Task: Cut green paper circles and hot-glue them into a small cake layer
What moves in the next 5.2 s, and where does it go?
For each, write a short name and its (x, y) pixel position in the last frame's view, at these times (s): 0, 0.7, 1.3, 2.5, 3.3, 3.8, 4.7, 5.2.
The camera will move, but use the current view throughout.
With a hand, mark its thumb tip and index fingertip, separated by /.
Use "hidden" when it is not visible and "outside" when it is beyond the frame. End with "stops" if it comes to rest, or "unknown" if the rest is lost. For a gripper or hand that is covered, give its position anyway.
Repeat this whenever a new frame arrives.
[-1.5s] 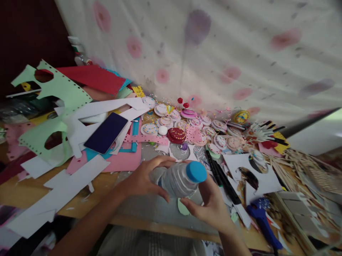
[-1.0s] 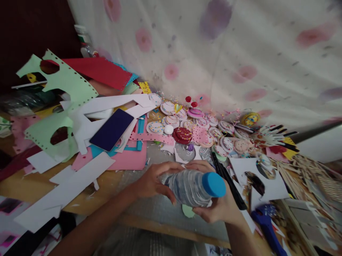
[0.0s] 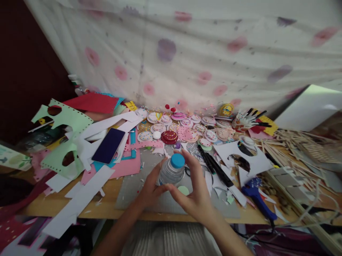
clear water bottle with blue cap: (172, 171) (172, 171) (171, 171) (192, 173) (184, 171) (167, 169) (173, 172) (172, 172)
left hand: (168, 186)/(166, 159) (176, 190)/(167, 157) (173, 193)/(171, 159) (185, 190)/(187, 163) (175, 182)/(177, 161) (162, 185)/(164, 165) (184, 193)/(169, 154) unknown
right hand: (169, 183)/(183, 153) (177, 175)/(183, 156) (176, 180)/(172, 157) (204, 180)/(182, 165) (190, 175)/(176, 169) (170, 181)/(153, 153) (180, 172)/(182, 137) (180, 164)/(182, 142)

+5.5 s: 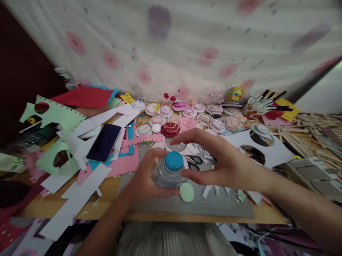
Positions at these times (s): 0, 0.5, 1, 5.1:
clear water bottle with blue cap: (169, 171) (167, 172) (169, 173) (134, 97)
left hand: (177, 192)/(172, 156) (175, 192)/(173, 155) (175, 193)/(176, 164) (139, 98)/(139, 98)
right hand: (182, 173)/(174, 147) (182, 178)/(157, 168) (176, 177)/(159, 184) unknown

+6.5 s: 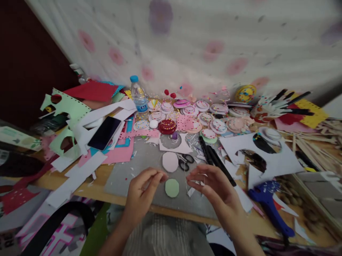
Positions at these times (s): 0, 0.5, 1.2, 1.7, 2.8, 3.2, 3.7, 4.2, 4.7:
green paper circle: (172, 188) (172, 188) (170, 172) (148, 176) (164, 171) stops
thin white string: hidden (155, 185) (145, 174) (118, 174) (158, 187) (162, 180) (165, 170) (167, 167) (166, 166)
white paper circle: (170, 162) (170, 162) (170, 162) (156, 155) (152, 152) stops
left hand: (161, 173)/(166, 176) (152, 191)/(155, 193) (150, 171)/(155, 168) (143, 164)/(148, 160) (156, 168)/(162, 165) (156, 168)/(157, 170) (159, 168)/(160, 169) (157, 169)/(160, 166) (154, 175)/(161, 165)
right hand: (206, 182)/(202, 169) (176, 198)/(179, 186) (169, 179)/(173, 166) (149, 183)/(148, 165) (168, 171)/(169, 170) (166, 168)/(170, 175) (167, 166)/(170, 175) stops

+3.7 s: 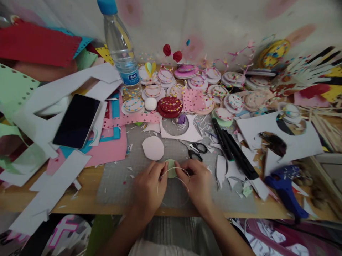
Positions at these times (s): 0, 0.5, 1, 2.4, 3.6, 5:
thin white string: (174, 169) (176, 164) (174, 163) (162, 170) (166, 161) (193, 167)
left hand: (167, 167)/(167, 167) (164, 169)/(167, 164) (161, 177)/(168, 162) (164, 180)/(173, 164) (168, 176)/(178, 166) (175, 180)/(181, 168)
right hand: (176, 163)/(181, 174) (176, 163)/(181, 175) (176, 161)/(182, 174) (175, 165)/(179, 172) (186, 175)/(177, 167) (186, 169)/(184, 169)

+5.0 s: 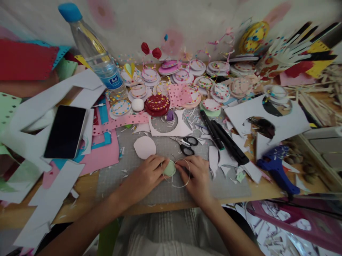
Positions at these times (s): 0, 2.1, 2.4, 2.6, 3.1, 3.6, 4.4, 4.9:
blue hot glue gun: (275, 165) hidden (290, 183) (234, 175) (196, 165) (198, 165) (193, 164) (195, 162)
thin white string: (184, 162) (132, 167) (156, 190) (164, 203) (162, 188) (159, 196) (158, 204) (158, 202)
left hand: (168, 177)/(173, 164) (149, 197)/(145, 173) (158, 202)/(158, 177) (166, 206)/(164, 183) (171, 202)/(167, 183) (172, 205)/(169, 186) stops

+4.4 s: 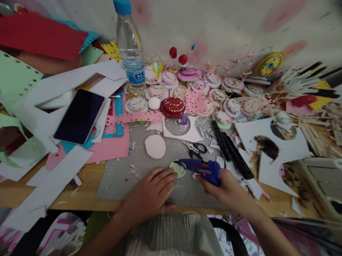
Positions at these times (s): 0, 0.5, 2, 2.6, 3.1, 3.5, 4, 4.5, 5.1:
blue hot glue gun: (203, 169) (206, 168) (217, 173) (224, 180) (204, 173) (202, 173) (207, 170) (238, 176) (268, 182)
left hand: (178, 205)/(176, 186) (179, 205)/(176, 186) (179, 204)/(176, 186) (178, 204)/(176, 187) (179, 209)/(176, 188) (179, 208)/(176, 188) (179, 207)/(176, 187) (184, 205)/(180, 188) (174, 191)/(177, 170)
right hand: (198, 177)/(202, 182) (200, 176)/(207, 184) (210, 181)/(219, 192) (216, 186)/(224, 196) (200, 181)/(205, 190) (198, 181)/(206, 192) (202, 177)/(209, 188) unknown

